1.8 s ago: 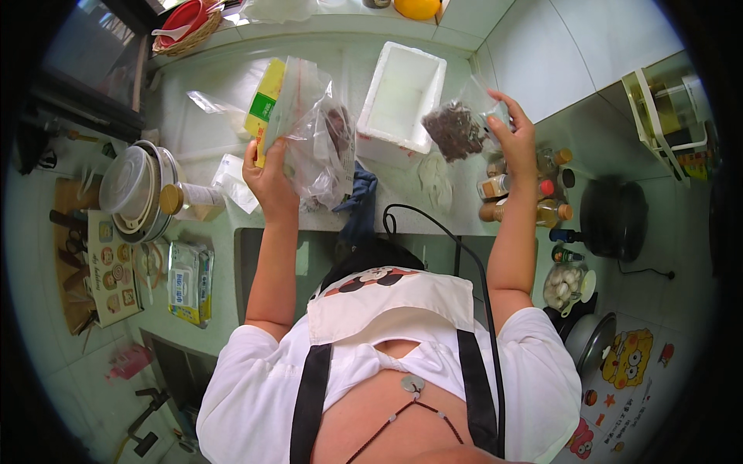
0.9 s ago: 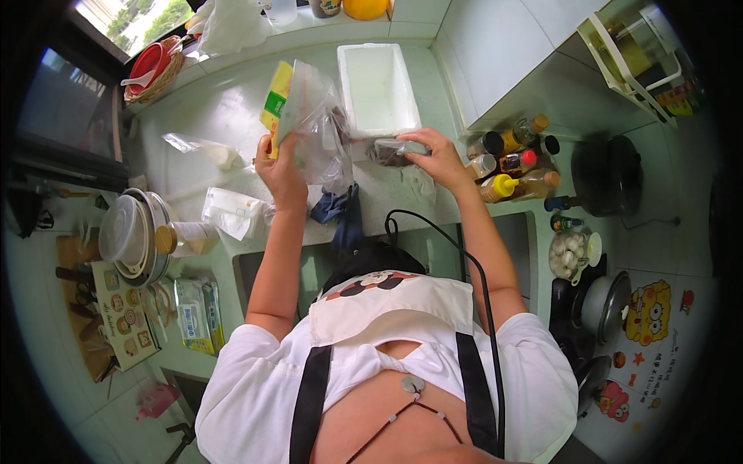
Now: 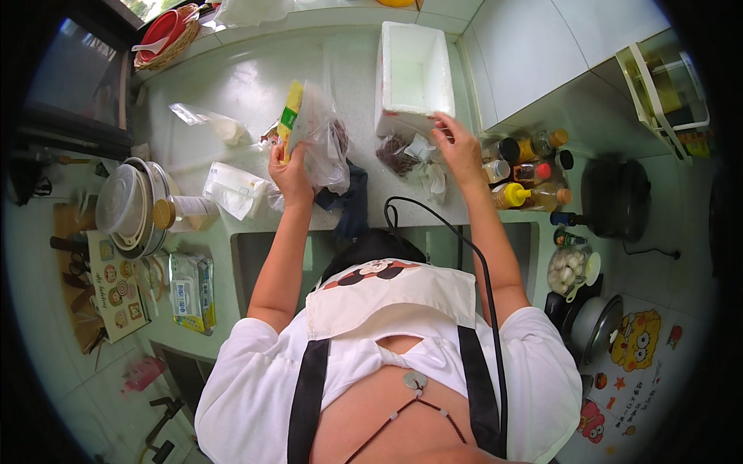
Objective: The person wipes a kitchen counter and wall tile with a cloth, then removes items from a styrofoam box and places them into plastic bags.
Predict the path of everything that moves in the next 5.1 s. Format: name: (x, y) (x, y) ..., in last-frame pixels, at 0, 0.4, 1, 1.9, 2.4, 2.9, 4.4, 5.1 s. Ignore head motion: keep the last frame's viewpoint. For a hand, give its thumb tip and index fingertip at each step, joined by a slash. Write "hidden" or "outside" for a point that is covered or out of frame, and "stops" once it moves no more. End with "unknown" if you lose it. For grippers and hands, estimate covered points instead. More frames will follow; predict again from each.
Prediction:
white styrofoam box: (414, 79) (413, 74) (451, 62) (454, 61) (451, 56) (452, 68) stops
small clear bag of dark spices: (398, 153) (398, 153) (398, 153) (398, 153) (398, 153) (398, 153) (407, 131) (406, 127)
bunch of red, yellow and white seasoning packets: (290, 116) (289, 123) (285, 131) (282, 136) (280, 135) (275, 136) (317, 114) (321, 118)
large clear zip bag with red dates: (324, 139) (323, 148) (320, 150) (317, 154) (317, 155) (315, 158) (334, 118) (333, 117)
crumpled white wipe: (433, 180) (433, 180) (433, 180) (433, 180) (433, 180) (433, 180) (433, 180) (431, 162)
small white sachet: (420, 147) (420, 147) (420, 147) (420, 147) (420, 147) (430, 138) (375, 141) (375, 141)
left hand: (300, 143)/(295, 144) (298, 149)/(293, 154) (297, 155)/(291, 159) (292, 165)/(285, 169) (291, 166)/(282, 166) (282, 165)/(279, 161) (304, 123)/(284, 115) (331, 184)/(331, 173)
right hand: (433, 134)/(438, 111) (437, 118)/(441, 104) (476, 96)/(480, 90) (490, 89)/(491, 89) (478, 87)/(483, 75) (430, 145)/(444, 123) (416, 131)/(417, 118) (435, 156)/(445, 145)

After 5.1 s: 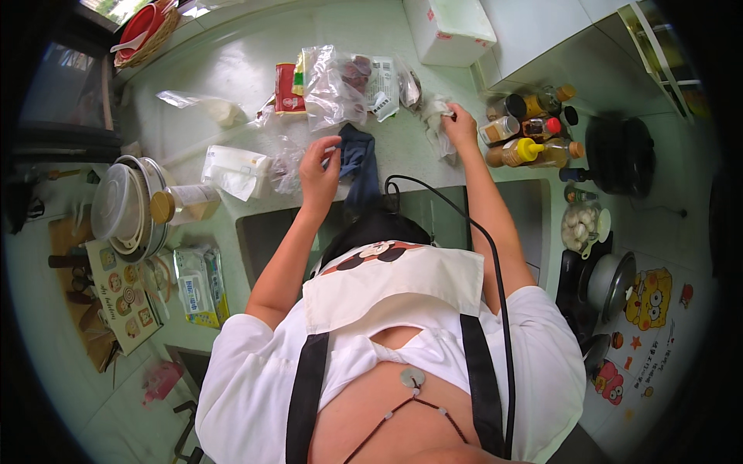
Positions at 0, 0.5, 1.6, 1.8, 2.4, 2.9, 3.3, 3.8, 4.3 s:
small clear bag of dark spices: (410, 87) (410, 87) (410, 87) (410, 87) (412, 87) (414, 148) (398, 157) (434, 162) (425, 155)
dark blue cloth: (359, 162) (359, 162) (352, 167) (340, 173) (326, 159) stops
crumpled white wipe: (438, 123) (450, 137) (442, 130) (442, 123) (434, 130) (450, 137) (417, 129) (434, 142) (418, 135)
left hand: (338, 152)/(338, 140) (356, 175)/(358, 166) (342, 153)/(345, 149) (323, 151)/(327, 144) (419, 92)/(409, 84) (390, 150)/(393, 149) (371, 166)/(371, 165) (401, 160)/(399, 166) (399, 162)/(399, 167)
right hand: (440, 117)/(448, 105) (460, 132)/(475, 120) (440, 124)/(439, 121) (441, 117)/(440, 115) (438, 145)/(436, 130) (454, 147)/(454, 138) (426, 139)/(422, 130) (442, 148)/(436, 139) (422, 133)/(416, 131)

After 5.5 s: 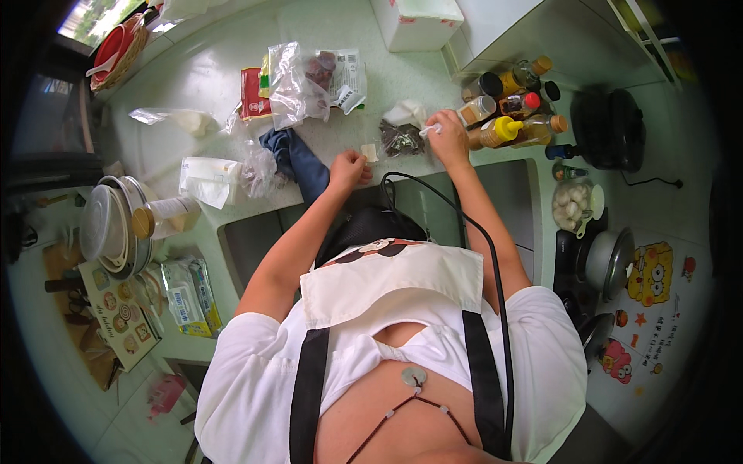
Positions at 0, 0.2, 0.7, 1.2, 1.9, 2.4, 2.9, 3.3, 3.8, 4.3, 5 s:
small clear bag of dark spices: (401, 138) (398, 138) (386, 146) (390, 150) (395, 138) (418, 133) (411, 146) (404, 144) (405, 146) (411, 146) (409, 138)
crumpled white wipe: (411, 116) (421, 122) (395, 127) (390, 128) (425, 140) (443, 151) (435, 125) (390, 132) (390, 127) (395, 127) (414, 108)
left hand: (365, 156)/(365, 161) (365, 161)/(364, 165) (369, 142)/(366, 150) (366, 143)/(363, 151) (372, 141)/(371, 148) (390, 145)/(397, 137) (379, 172)/(366, 172) (384, 164)/(367, 167) (383, 166)/(387, 153) stops
right hand: (431, 129)/(431, 125) (435, 131)/(431, 127) (394, 136)/(388, 121) (398, 128)/(387, 124) (435, 153)/(428, 145) (445, 148)/(443, 139) (444, 137)/(438, 125) (399, 137)/(391, 134) (399, 132)/(392, 126) (402, 130)/(395, 128) (417, 103)/(412, 100)

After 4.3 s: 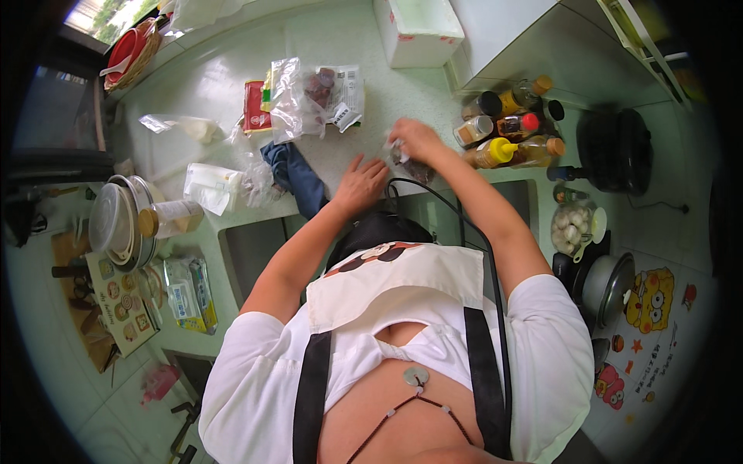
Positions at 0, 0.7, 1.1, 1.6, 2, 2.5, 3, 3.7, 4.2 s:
small clear bag of dark spices: (411, 162) (412, 155) (417, 159) (399, 157) (398, 157) (398, 158) (396, 157) (407, 82) outside
crumpled white wipe: (395, 144) (415, 125) (438, 151) (404, 133) (408, 142) (428, 165) (424, 166) (422, 121) (433, 99)
left hand: (380, 182)/(386, 169) (377, 185)/(385, 171) (393, 167)/(394, 157) (383, 180)/(383, 160) (382, 182)/(381, 160) (374, 176)/(363, 153) (379, 173)/(369, 169) (388, 78)/(388, 69) outside
right hand: (402, 147)/(395, 145) (418, 121)/(414, 117) (441, 158)/(439, 147) (415, 147)/(403, 135) (417, 151)/(408, 138) (432, 173)/(429, 159) (427, 174)/(427, 159) (427, 128)/(426, 113) (437, 103)/(437, 90)

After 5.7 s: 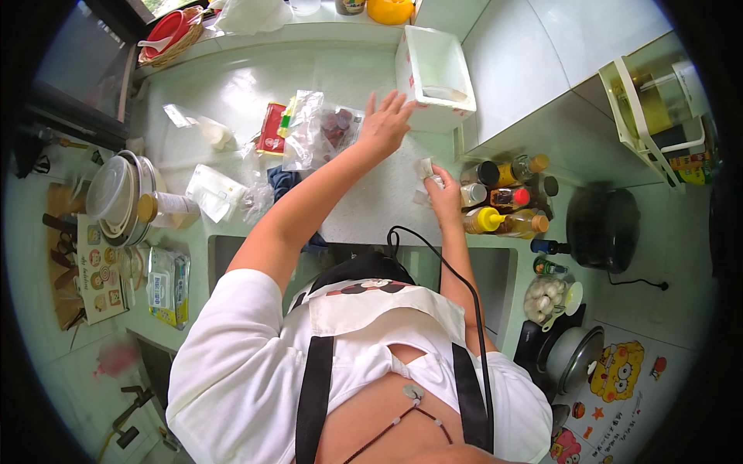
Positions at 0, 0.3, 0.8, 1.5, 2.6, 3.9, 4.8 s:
large clear zip bag with red dates: (318, 131) (318, 131) (319, 119) (344, 165) (353, 182) (393, 285) (393, 254)
crumpled white wipe: (426, 177) (422, 186) (425, 189) (414, 193) hidden hidden hidden
left hand: (403, 126)/(411, 103) (329, 164)/(326, 136) (304, 128)/(305, 122) (301, 147)/(315, 143) (294, 158)/(315, 143) (328, 294)/(321, 278) (313, 233)/(306, 210)
right hand: (426, 180)/(428, 168) (422, 187)/(424, 175) (425, 189)/(427, 177) (410, 202)/(423, 183) (380, 215)/(376, 214) (463, 249)/(458, 255) (464, 243)/(464, 246)

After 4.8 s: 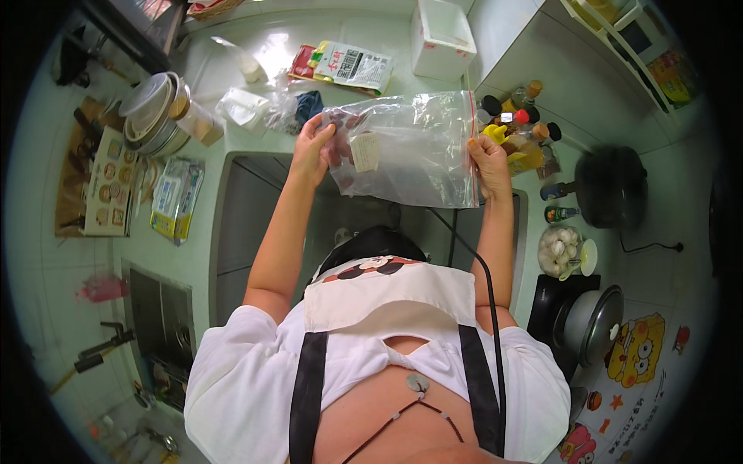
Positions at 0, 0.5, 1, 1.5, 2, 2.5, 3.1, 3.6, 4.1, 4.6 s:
large clear zip bag with red dates: (404, 148) (405, 119) (362, 111) (354, 112) (354, 122) (315, 115) (232, 187) (219, 178) (198, 177) (210, 145)
left hand: (331, 125)/(327, 113) (337, 105)/(339, 98) (350, 101)/(349, 98) (321, 106)/(318, 100) (315, 120)/(313, 116) (265, 128)/(265, 126) (183, 210)/(184, 207) (175, 223)/(176, 221) (159, 226)/(157, 225) (162, 214)/(163, 209)
right hand: (471, 139)/(471, 147) (424, 84)/(420, 95) (382, 88)/(382, 108) (390, 108)/(403, 116) (393, 118)/(400, 125) (374, 94)/(365, 107) (282, 156)/(268, 174) (269, 123)/(259, 120) (247, 118)/(237, 118) (254, 100)/(244, 105)

